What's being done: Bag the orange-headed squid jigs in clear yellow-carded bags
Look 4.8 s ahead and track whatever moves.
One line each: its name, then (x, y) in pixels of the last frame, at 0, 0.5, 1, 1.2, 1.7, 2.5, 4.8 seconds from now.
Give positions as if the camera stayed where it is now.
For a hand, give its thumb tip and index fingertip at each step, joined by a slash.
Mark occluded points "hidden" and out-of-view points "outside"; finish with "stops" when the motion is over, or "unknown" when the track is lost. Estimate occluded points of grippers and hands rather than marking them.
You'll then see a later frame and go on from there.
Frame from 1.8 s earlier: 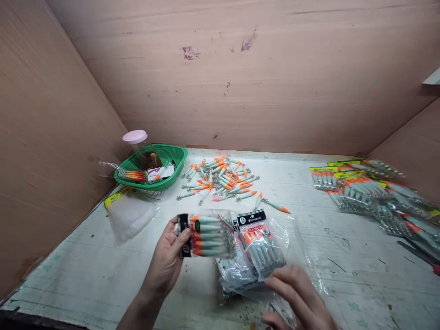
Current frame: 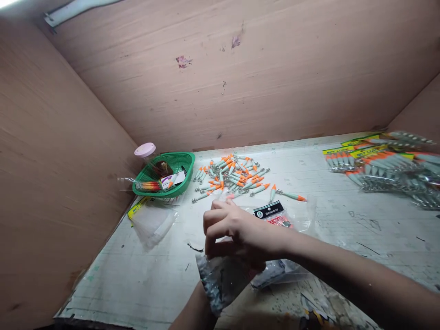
black-carded squid jig packet: (223, 275) (204, 181) (201, 152) (214, 165) (190, 169) (227, 237) hidden
black-carded squid jig packet: (275, 220) (275, 220) (275, 220) (281, 234) (276, 205) (293, 199) (278, 150)
left hand: (245, 230)/(238, 228) (196, 173)/(198, 171) (197, 148)/(200, 144) (200, 147)/(204, 142) (194, 139)/(198, 138) (271, 210)/(264, 212) unknown
right hand: (207, 255)/(212, 259) (225, 167)/(223, 170) (260, 194)/(262, 200) (264, 203)/(265, 208) (280, 184)/(281, 189) (294, 199)/(292, 193) (262, 150)/(262, 146)

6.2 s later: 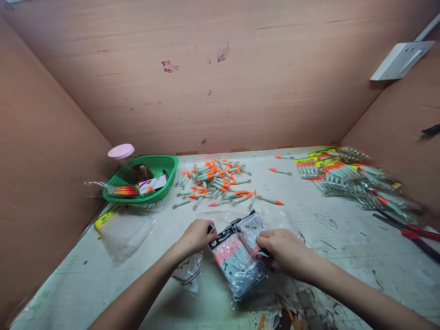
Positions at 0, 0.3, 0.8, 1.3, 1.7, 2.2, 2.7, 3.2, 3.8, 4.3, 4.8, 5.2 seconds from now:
black-carded squid jig packet: (189, 270) (179, 282) (165, 301) (177, 300) (184, 291) (185, 257) (187, 202) (188, 172) (198, 238) (185, 234) (176, 245) (180, 245)
black-carded squid jig packet: (267, 257) (265, 256) (263, 241) (268, 240) (270, 265) (282, 218) (253, 160) (247, 173) (258, 244) (268, 241) (266, 216) (301, 220)
black-carded squid jig packet: (234, 260) (226, 252) (216, 232) (217, 242) (218, 243) (216, 213) (220, 162) (201, 146) hidden hidden hidden hidden
black-carded squid jig packet: hidden hidden (231, 258) (231, 258) (231, 258) (231, 258) (231, 258) (231, 258) (231, 258) (240, 246) (239, 209) (259, 210)
large clear plastic bag: (251, 252) (249, 254) (252, 261) (253, 256) (253, 256) (253, 256) (253, 256) (253, 256) (248, 252) (249, 249) (250, 259) (250, 259)
left hand: (214, 237)/(215, 238) (204, 234)/(205, 232) (198, 231)/(195, 238) (205, 245)/(204, 243) (208, 229)/(203, 234) (208, 199)/(201, 210) unknown
right hand: (258, 255)/(264, 256) (258, 255)/(263, 256) (246, 242)/(241, 229) (249, 238)/(248, 243) (253, 261)/(255, 263) (254, 210)/(255, 214) (237, 149)/(240, 156) (240, 178)/(240, 178) (253, 250)/(257, 250) (248, 244)/(261, 240) (255, 211)/(253, 215) (273, 205)/(283, 215)

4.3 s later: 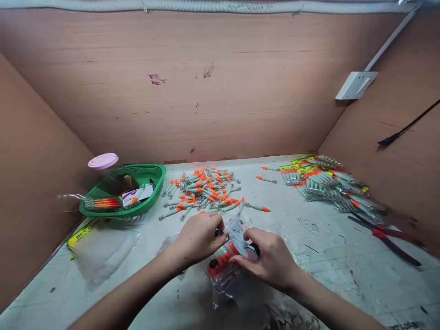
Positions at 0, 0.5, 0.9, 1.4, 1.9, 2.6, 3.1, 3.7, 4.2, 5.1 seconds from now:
black-carded squid jig packet: (170, 247) (159, 260) (163, 261) (168, 262) (190, 248) (194, 216) (179, 227) (136, 249) (157, 268) hidden
black-carded squid jig packet: (254, 249) (251, 224) (282, 226) (273, 241) (273, 235) hidden hidden hidden hidden hidden
black-carded squid jig packet: (225, 257) (225, 218) (244, 219) (240, 228) (238, 222) (224, 223) (224, 223) (218, 208) (221, 217) (231, 199)
large clear plastic bag: (234, 259) (233, 271) stops
left hand: (223, 233)/(221, 233) (206, 217)/(195, 224) (218, 230)/(209, 211) (219, 231)/(219, 218) (209, 206)/(215, 206) (206, 177)/(205, 179) (201, 187)/(198, 187) (166, 204)/(169, 204) (201, 227)/(200, 226) (214, 215)/(218, 206)
right hand: (235, 254)/(248, 249) (241, 219)/(239, 224) (256, 213)/(266, 222) (259, 232)/(254, 233) (261, 227)/(251, 225) (212, 170)/(214, 165) (229, 175)/(221, 171) (220, 209)/(229, 207) (228, 206)/(232, 206) (223, 179)/(230, 185)

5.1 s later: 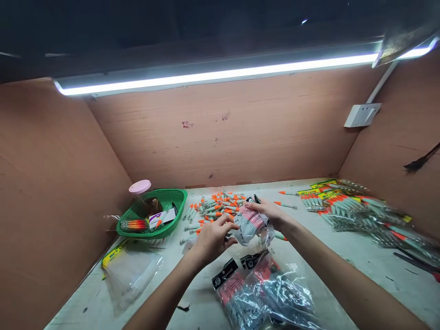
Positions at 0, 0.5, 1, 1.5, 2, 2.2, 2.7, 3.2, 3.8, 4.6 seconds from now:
black-carded squid jig packet: hidden hidden hidden (189, 329) (165, 326) (177, 302) outside (186, 326) (192, 326) (198, 236)
black-carded squid jig packet: (250, 224) (244, 199) (244, 201) (239, 187) (232, 222) (249, 263) (268, 251) (261, 249) (269, 261) (237, 203)
black-carded squid jig packet: (235, 295) (235, 295) (235, 295) (235, 295) (235, 295) (237, 296) (219, 262) (223, 258) (220, 263) (214, 202)
large clear plastic bag: (265, 293) (265, 293) (265, 293) (265, 293) (265, 293) (251, 295) (245, 299) (250, 298) stops
left hand: (235, 240)/(238, 231) (220, 224)/(226, 219) (219, 219)/(226, 219) (228, 288)/(247, 265) (204, 268)/(209, 269) (219, 274)/(222, 267) (202, 256)/(205, 257) (205, 258)/(207, 260) (214, 250)/(213, 252) (208, 205)/(206, 207)
right hand: (242, 204)/(248, 210) (243, 182)/(240, 183) (238, 184)/(235, 184) (237, 173)/(236, 173) (235, 222)/(230, 221) (259, 270)/(252, 272) (253, 257)/(251, 255) (248, 261)/(255, 260) (249, 270)/(257, 270) (226, 200)/(231, 204)

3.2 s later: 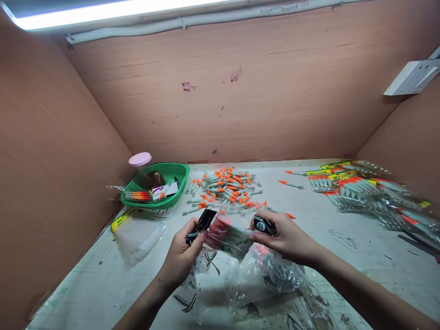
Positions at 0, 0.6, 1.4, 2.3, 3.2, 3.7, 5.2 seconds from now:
black-carded squid jig packet: (187, 289) (192, 288) (200, 209) hidden hidden hidden hidden
black-carded squid jig packet: (265, 225) (273, 238) (242, 179) hidden hidden hidden hidden
black-carded squid jig packet: (225, 235) (220, 237) (217, 176) (221, 207) hidden hidden hidden
black-carded squid jig packet: (275, 268) (275, 268) (275, 268) (275, 268) (281, 264) (234, 252) (231, 262)
large clear plastic bag: (254, 275) (254, 275) (254, 275) (257, 259) (282, 281) (270, 272) (270, 272)
left hand: (207, 230)/(209, 232) (216, 224)/(214, 225) (211, 180)/(208, 182) (217, 212)/(219, 211) (265, 260)/(258, 250) (210, 236)/(207, 222) (212, 273)/(202, 275)
right hand: (251, 236)/(257, 236) (252, 246)/(260, 245) (230, 175)/(236, 180) (275, 261)/(272, 264) (301, 276)/(293, 272) (337, 246)/(319, 226) (267, 243)/(261, 241)

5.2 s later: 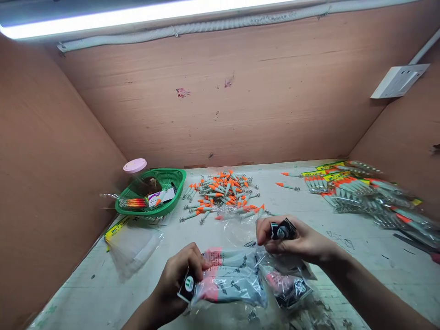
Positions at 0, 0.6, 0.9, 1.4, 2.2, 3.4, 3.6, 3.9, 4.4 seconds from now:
black-carded squid jig packet: (227, 277) (213, 245) (203, 212) (195, 162) (228, 259) hidden hidden hidden hidden
black-carded squid jig packet: (286, 284) (286, 284) (286, 284) (286, 284) (286, 284) (286, 284) (286, 284) (268, 267) (246, 250)
large clear plastic bag: (265, 289) (265, 289) (265, 289) (265, 289) (265, 289) (265, 289) (264, 284) (259, 282) (244, 247)
left hand: (211, 284)/(200, 287) (200, 237)/(198, 237) (196, 208)/(193, 209) (185, 150)/(183, 156) (226, 261)/(240, 243) unknown
right hand: (266, 251)/(260, 248) (242, 248)/(237, 232) (240, 218)/(242, 222) (279, 202)/(275, 193) (280, 248)/(278, 243) (238, 247)/(228, 237) (252, 243)/(244, 232) (283, 281)/(267, 252) (285, 269)/(272, 241)

